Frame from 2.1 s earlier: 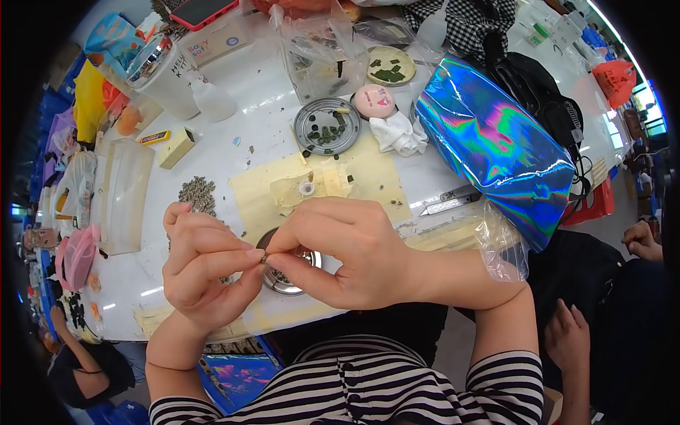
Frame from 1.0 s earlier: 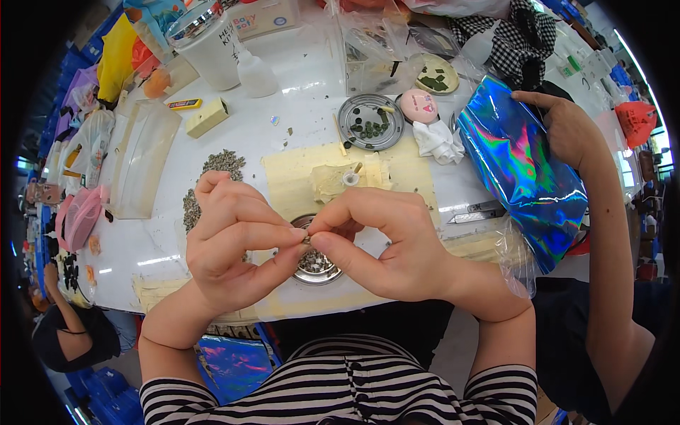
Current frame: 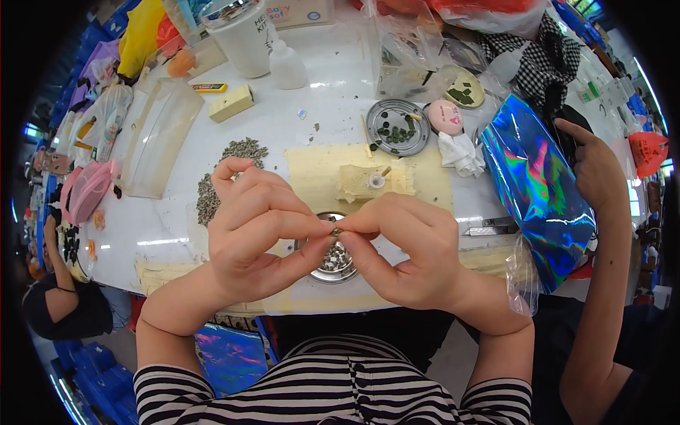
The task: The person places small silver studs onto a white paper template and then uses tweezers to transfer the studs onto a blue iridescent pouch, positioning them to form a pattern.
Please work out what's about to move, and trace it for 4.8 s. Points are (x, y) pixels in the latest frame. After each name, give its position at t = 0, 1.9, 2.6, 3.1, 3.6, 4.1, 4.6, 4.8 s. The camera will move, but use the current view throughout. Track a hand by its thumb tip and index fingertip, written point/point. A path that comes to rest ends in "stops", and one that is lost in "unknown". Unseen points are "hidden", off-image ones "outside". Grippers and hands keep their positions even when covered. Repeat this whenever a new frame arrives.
small silver stud: (336, 231) (343, 216) (349, 219) (344, 212) (356, 231) (357, 234) (353, 222) hidden
left hand: (315, 236)/(317, 231) (324, 224)/(325, 219) (327, 227)/(327, 224) (323, 221)/(321, 216) (331, 234)/(333, 229) (332, 243)/(340, 234) (330, 235)/(330, 232) (318, 245)/(317, 245)
right hand: (347, 237)/(350, 230) (350, 232)/(352, 215) (357, 222)/(352, 213) (359, 227)/(344, 206) (355, 236)/(351, 224) (354, 241)/(358, 229) (362, 221)/(366, 214) (372, 207)/(375, 205)

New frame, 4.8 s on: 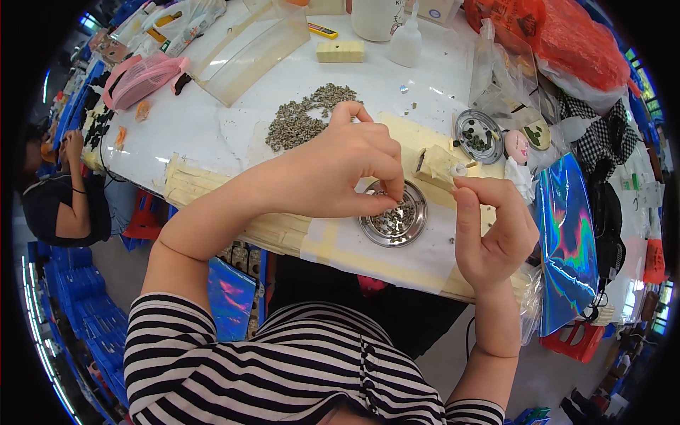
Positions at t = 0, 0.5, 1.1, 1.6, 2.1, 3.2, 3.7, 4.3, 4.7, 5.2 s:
round metal dish of silver studs: (392, 214) (392, 214) (392, 214) (391, 212) (396, 211) (421, 75) stops
pile of small silver studs: (304, 119) (308, 147) (335, 103) (336, 108) (324, 107) stops
blue iridescent pouch: (567, 238) (567, 238) (567, 238) (567, 238) (567, 238) (567, 238) (567, 238) (566, 227) (563, 226) (561, 221)
left hand: (383, 204)/(385, 203) (324, 211)/(302, 115) (362, 126)/(341, 60) (361, 149)/(349, 73) (371, 159)/(371, 156) (353, 187)/(349, 186) (360, 194)/(356, 190) (322, 149)/(324, 142) (296, 194)/(290, 189) (330, 171)/(335, 160)
right hand: (455, 186)/(460, 185) (473, 213)/(477, 210) (461, 267)/(466, 265) (413, 255)/(407, 241) (419, 260)/(410, 242) (430, 88)/(436, 87) (473, 115)/(483, 112) (553, 282)/(558, 272) (539, 300)/(551, 285) (551, 283)/(566, 270)

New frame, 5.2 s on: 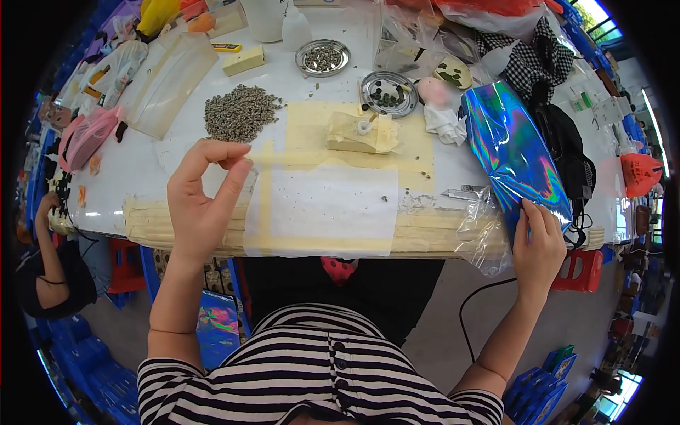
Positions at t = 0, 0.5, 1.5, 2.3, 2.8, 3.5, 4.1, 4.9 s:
blue iridescent pouch: (515, 157) (515, 149) (573, 220) (399, 324) (325, 280) (300, 239) (280, 244) (274, 239)
black tweezers: hidden (503, 184) (503, 184) (503, 184) (503, 184) (514, 176) (450, 230) (307, 279)
small silver stud: (384, 199) (384, 199) (384, 199) (382, 193) (421, 155) hidden hidden hidden
left hand: (245, 168)/(246, 156) (370, 267)/(387, 245) (561, 311)/(558, 277) (368, 336)/(362, 331) (290, 301)/(295, 293) (265, 268)/(280, 261) (236, 264)/(259, 254) (236, 258)/(262, 253)
right hand: (517, 218)/(529, 199) (520, 185)/(524, 174) (478, 326)/(506, 315) (393, 200)/(391, 192) (437, 154)/(438, 147) (532, 185)/(534, 178) (480, 204)/(466, 210) (306, 285)/(304, 266)

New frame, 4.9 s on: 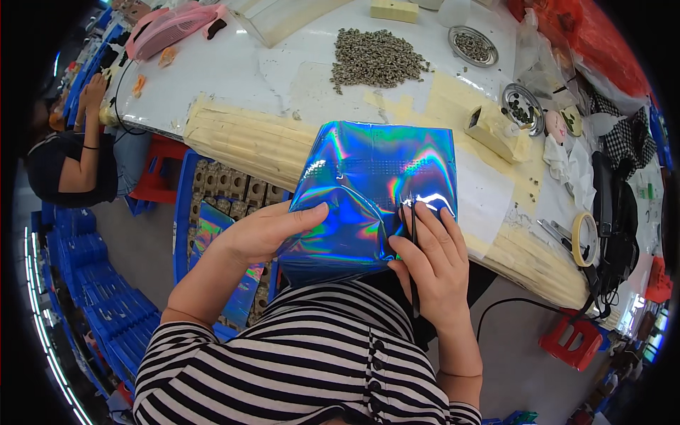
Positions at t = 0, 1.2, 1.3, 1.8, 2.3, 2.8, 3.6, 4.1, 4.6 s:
blue iridescent pouch: (372, 199) (352, 191) (354, 192) (354, 195) (360, 195) stops
black tweezers: (412, 255) (419, 247) (419, 248) (420, 248) (424, 246) (459, 232) (457, 211) (458, 212) (511, 223)
left hand: (323, 203)/(345, 209) (276, 183)/(263, 172) (277, 149)/(255, 129) (391, 163)/(404, 124) (417, 171)/(419, 156) (424, 168)/(432, 162) (424, 169)/(437, 161) (424, 168)/(436, 161) (419, 167)/(432, 160)
right hand: (387, 259)/(395, 239) (384, 264)/(401, 235) (384, 265)/(400, 236) (383, 261)/(399, 235) (385, 265)/(402, 236) (427, 235)/(443, 212) (439, 214)/(450, 206) (440, 214)/(450, 206) (494, 218)/(504, 214)

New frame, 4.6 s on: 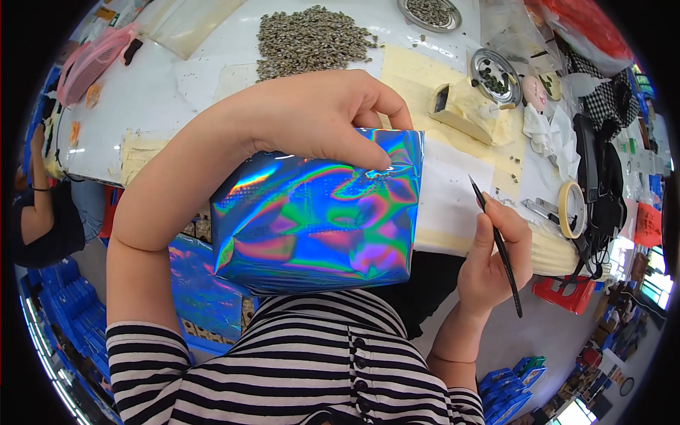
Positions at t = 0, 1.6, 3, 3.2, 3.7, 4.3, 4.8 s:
black tweezers: (498, 243) (489, 240) (439, 261) (438, 254) (439, 248) (437, 247) (432, 250)
left hand: (380, 170)/(395, 155) (382, 171)/(396, 156) (387, 169)/(397, 155) (388, 169)/(402, 149) (393, 170)/(408, 146) stops
right hand: (474, 211)/(485, 206) (462, 209)/(476, 207) (401, 237)/(427, 212) (395, 224)/(415, 201) (396, 216)/(414, 198) (393, 215)/(411, 196) (395, 219)/(408, 199)

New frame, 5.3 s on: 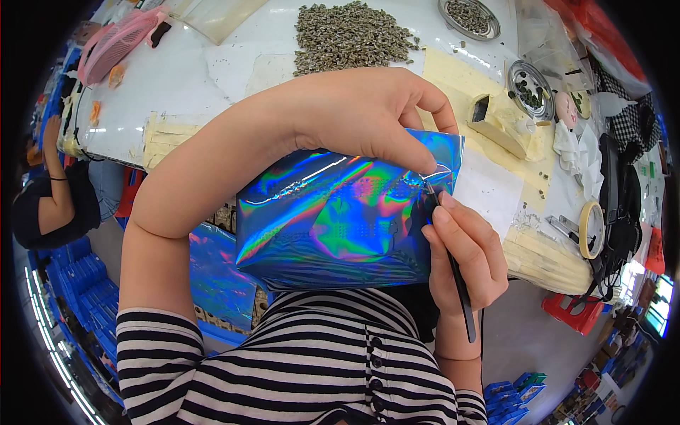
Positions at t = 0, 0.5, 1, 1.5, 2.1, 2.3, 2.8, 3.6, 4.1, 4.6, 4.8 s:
blue iridescent pouch: (344, 215) (345, 213) (350, 209) (349, 209) (349, 213) (356, 223) (342, 226) (356, 223) (370, 199) (361, 196) (363, 196)
black tweezers: (455, 261) (491, 262) (497, 268) (536, 252) (516, 266) (493, 244) (472, 294) (487, 273) (482, 284) (467, 267) (468, 264)
left hand: (426, 174)/(442, 151) (426, 173)/(441, 152) (425, 174)/(437, 148) (426, 174)/(438, 148) (419, 188)/(440, 159) (420, 199)/(445, 175) (374, 237)/(395, 225) (387, 217)/(418, 204) (420, 188)/(438, 171) (424, 184)/(445, 168) (424, 184)/(444, 166)
right hand: (424, 225)/(435, 210) (465, 226)/(480, 213) (483, 226)/(497, 216) (504, 221)/(517, 217) (481, 237)/(502, 230) (446, 217)/(477, 228) (447, 263)/(447, 290) (444, 240)/(467, 268) (427, 346)/(466, 264) (430, 234)/(457, 213) (432, 229)/(458, 207)

